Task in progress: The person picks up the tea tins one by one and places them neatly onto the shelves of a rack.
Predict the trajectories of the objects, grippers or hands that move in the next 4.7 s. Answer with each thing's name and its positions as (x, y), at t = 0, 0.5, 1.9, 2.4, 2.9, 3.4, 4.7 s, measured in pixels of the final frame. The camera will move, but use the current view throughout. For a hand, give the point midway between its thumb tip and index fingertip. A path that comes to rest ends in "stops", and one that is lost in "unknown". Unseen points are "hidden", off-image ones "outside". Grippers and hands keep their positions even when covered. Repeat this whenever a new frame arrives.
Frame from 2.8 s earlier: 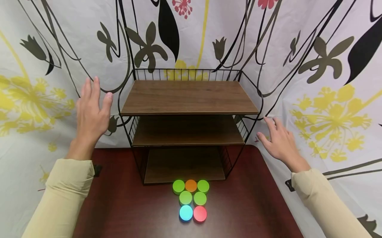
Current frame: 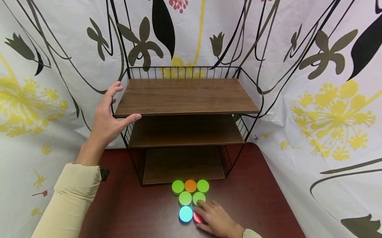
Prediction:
red round tea tin: (199, 215) (199, 216) (199, 216) (199, 212) (199, 208) (199, 204) (206, 185)
right hand: (197, 217) (198, 219) (198, 218) (199, 214) (199, 210) (199, 208) (206, 188)

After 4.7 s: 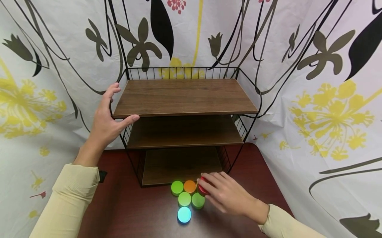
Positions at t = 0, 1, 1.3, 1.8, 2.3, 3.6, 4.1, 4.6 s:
red round tea tin: (205, 186) (212, 168) (214, 163) (217, 151) (223, 132) (237, 102) (240, 99) (243, 100)
right hand: (205, 189) (210, 172) (212, 166) (216, 153) (223, 132) (238, 100) (241, 97) (243, 97)

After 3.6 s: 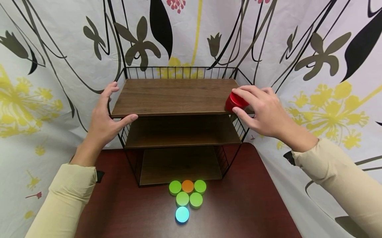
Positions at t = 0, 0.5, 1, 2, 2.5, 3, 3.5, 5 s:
red round tea tin: (236, 102) (239, 99) (242, 100) (246, 100) stops
right hand: (237, 100) (240, 97) (242, 97) (246, 97) (248, 97) (249, 97) (249, 96) (235, 138)

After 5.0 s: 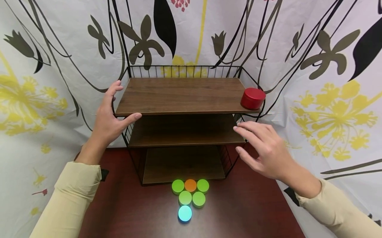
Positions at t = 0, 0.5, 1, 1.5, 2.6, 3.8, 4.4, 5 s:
right hand: (239, 137) (226, 154) (217, 171) (212, 184) (207, 201) (201, 203) stops

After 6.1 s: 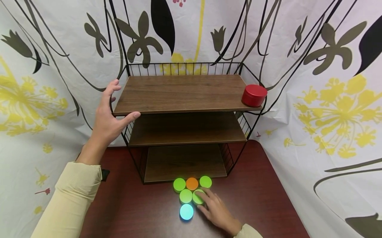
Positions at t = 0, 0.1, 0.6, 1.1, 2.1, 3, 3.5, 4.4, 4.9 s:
green round tea tin: (199, 196) (199, 196) (197, 195) (198, 192) (202, 174) (206, 156) (213, 144) (218, 122) (220, 113)
right hand: (199, 199) (199, 199) (197, 199) (198, 196) (203, 178) (207, 160) (213, 147) (218, 125) (220, 115)

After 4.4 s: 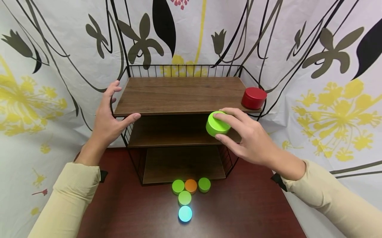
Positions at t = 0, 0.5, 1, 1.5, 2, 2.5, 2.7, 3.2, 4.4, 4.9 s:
green round tea tin: (218, 124) (220, 115) (224, 104) (229, 99) (231, 97) (232, 98) stops
right hand: (218, 126) (220, 117) (224, 104) (229, 98) (232, 97) (233, 97) (234, 97) (236, 97) (242, 99) (246, 111)

